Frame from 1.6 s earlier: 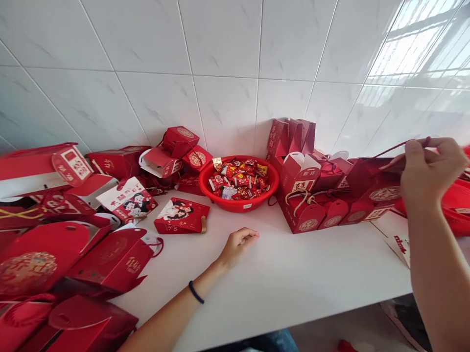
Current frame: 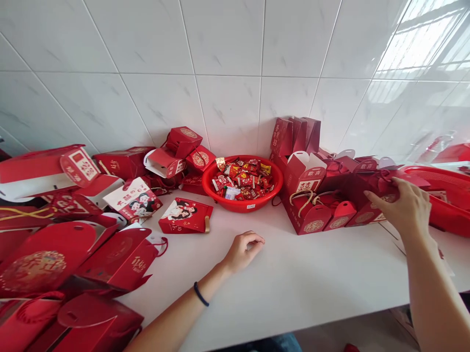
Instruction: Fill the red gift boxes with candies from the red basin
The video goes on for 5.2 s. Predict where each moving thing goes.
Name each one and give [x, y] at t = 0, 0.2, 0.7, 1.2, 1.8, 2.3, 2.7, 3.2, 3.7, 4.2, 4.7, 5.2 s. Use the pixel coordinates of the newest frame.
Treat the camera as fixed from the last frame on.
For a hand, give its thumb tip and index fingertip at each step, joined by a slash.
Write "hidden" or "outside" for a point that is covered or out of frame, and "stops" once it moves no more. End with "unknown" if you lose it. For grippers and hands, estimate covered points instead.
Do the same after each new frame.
red gift box with rounded flaps and cord handles: [184, 141] [184, 141] [184, 141] [184, 141] [190, 121] [239, 252] [252, 240] [250, 243] [245, 254] [248, 247] [252, 247] [256, 249]
left hand: [263, 243]/[266, 247] [261, 240]/[264, 243] [183, 220]/[186, 214] [185, 171]/[171, 158] [169, 132]/[171, 136] [242, 235]/[243, 241] [236, 224]/[233, 231] [242, 222]/[238, 237] [239, 224]/[234, 239] [234, 251]/[241, 232] [239, 256]/[246, 235] [243, 258]/[250, 232]
right hand: [365, 190]/[384, 178] [364, 189]/[384, 176] [372, 183]/[406, 167] [308, 197]/[315, 190] [289, 207]/[289, 199] [288, 207]/[285, 202] [267, 223]/[262, 215] [250, 241]/[244, 229] [242, 244]/[234, 240] [253, 229]/[240, 229] [262, 233]/[263, 230] [281, 237]/[259, 224]

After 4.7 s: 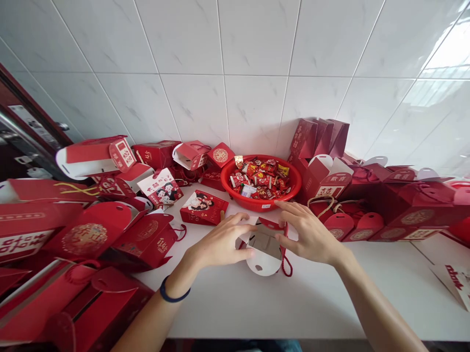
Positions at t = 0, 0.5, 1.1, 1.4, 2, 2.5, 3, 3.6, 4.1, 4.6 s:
red gift box with rounded flaps and cord handles: [264, 246] [268, 249] [266, 235] stops
red and gold patterned candy packet: hidden hidden hidden hidden hidden [271, 169] [290, 167] [287, 168] [296, 167] [295, 168]
left hand: [253, 253]/[260, 233] [255, 256]/[264, 231] [246, 233]/[256, 221] [248, 227]/[251, 213] [263, 188]/[267, 184] [275, 176]/[271, 169] [269, 186]/[267, 181] [254, 169]/[253, 164] [267, 197]/[277, 191] [270, 186]/[269, 182]
right hand: [276, 234]/[278, 230] [296, 241]/[274, 224] [281, 233]/[276, 215] [284, 222]/[281, 210] [276, 173]/[277, 173] [265, 170]/[267, 170] [285, 164]/[287, 169] [282, 167]/[285, 166] [290, 164]/[290, 165] [291, 165]/[290, 166]

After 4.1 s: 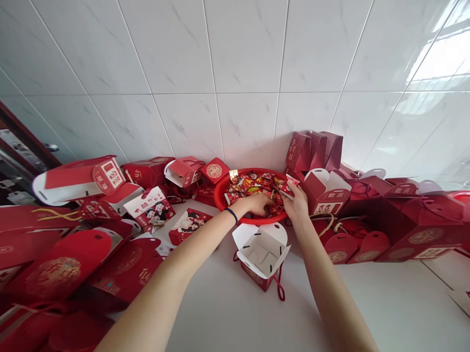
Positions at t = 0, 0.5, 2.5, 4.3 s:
red and gold patterned candy packet: [292, 183] [291, 184] [292, 184] [307, 173]
left hand: [264, 214]/[274, 207] [266, 201]/[266, 197] [261, 195]/[267, 189] unknown
right hand: [286, 180]/[286, 180] [286, 181]/[286, 181] [287, 183]/[298, 176] [295, 172]/[302, 169]

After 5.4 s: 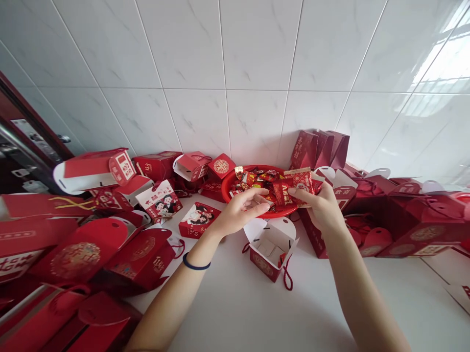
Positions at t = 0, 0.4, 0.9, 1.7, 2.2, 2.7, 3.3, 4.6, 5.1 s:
red gift box with rounded flaps and cord handles: [270, 249] [270, 249] [270, 249] [270, 249] [270, 249] [270, 249] [270, 249] [275, 254] [277, 256]
dark red candy packet: [281, 192] [279, 215] [267, 247] [267, 247] hidden hidden hidden hidden hidden
red and gold patterned candy packet: [299, 184] [301, 195] [298, 191] [279, 208] [273, 247] [273, 247] hidden hidden hidden
red candy packet with white round print: hidden hidden hidden [301, 198] [279, 216] [294, 209] [273, 252] [273, 252] hidden
left hand: [270, 207]/[270, 196] [273, 209]/[274, 214] [270, 210]/[274, 211] [278, 205]/[276, 206] [261, 209]/[263, 205] [267, 220]/[272, 219] [263, 222]/[270, 222] [258, 244]/[254, 249] [277, 277]/[282, 258]
right hand: [288, 188]/[290, 179] [290, 198]/[292, 187] [294, 182]/[293, 185] [282, 203]/[286, 196] [268, 226]/[271, 223] [288, 195]/[285, 196] [275, 222]/[269, 223] [299, 252]/[295, 239] [286, 247]/[289, 223]

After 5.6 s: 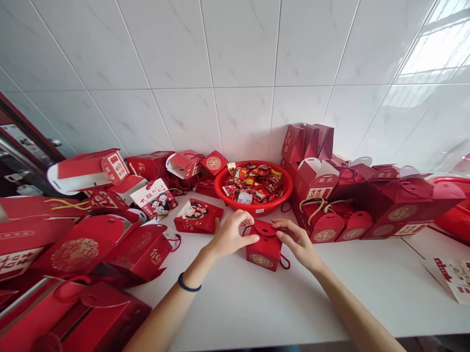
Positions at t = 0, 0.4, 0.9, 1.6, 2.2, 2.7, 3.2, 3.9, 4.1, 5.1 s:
red gift box with rounded flaps and cord handles: [264, 244] [261, 244] [257, 242] [256, 243] [271, 238] [293, 252] [329, 221] [364, 192] [361, 194] [360, 202]
left hand: [257, 236]/[254, 226] [256, 237]/[260, 227] [252, 234]/[254, 226] [251, 232]/[255, 224] [261, 209]/[274, 198] [284, 227]/[291, 209] [350, 241]/[348, 231] [356, 232]/[349, 226] [353, 238]/[349, 227] [349, 258]/[352, 253]
right hand: [277, 232]/[273, 228] [278, 228]/[275, 225] [271, 235]/[272, 231] [286, 229]/[279, 226] [274, 221]/[276, 215] [312, 217]/[313, 219] unknown

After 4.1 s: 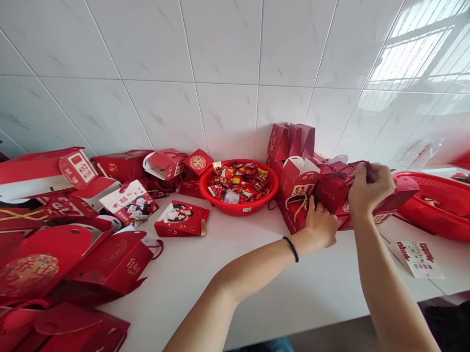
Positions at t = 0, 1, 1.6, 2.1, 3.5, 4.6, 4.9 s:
small red cube gift box: [198, 163] [198, 163] [198, 163] [198, 163] [199, 161] [238, 246] [242, 235]
left hand: [332, 231]/[329, 221] [330, 249]/[332, 244] [334, 252]/[338, 241] [305, 241]/[308, 244] [208, 168]/[197, 151] [240, 239]/[240, 204] [229, 227]/[238, 224]
right hand: [360, 165]/[363, 169] [327, 194]/[337, 183] [331, 199]/[343, 183] [330, 209]/[350, 215] [332, 221]/[346, 218] [263, 231]/[250, 226] [266, 228]/[252, 228]

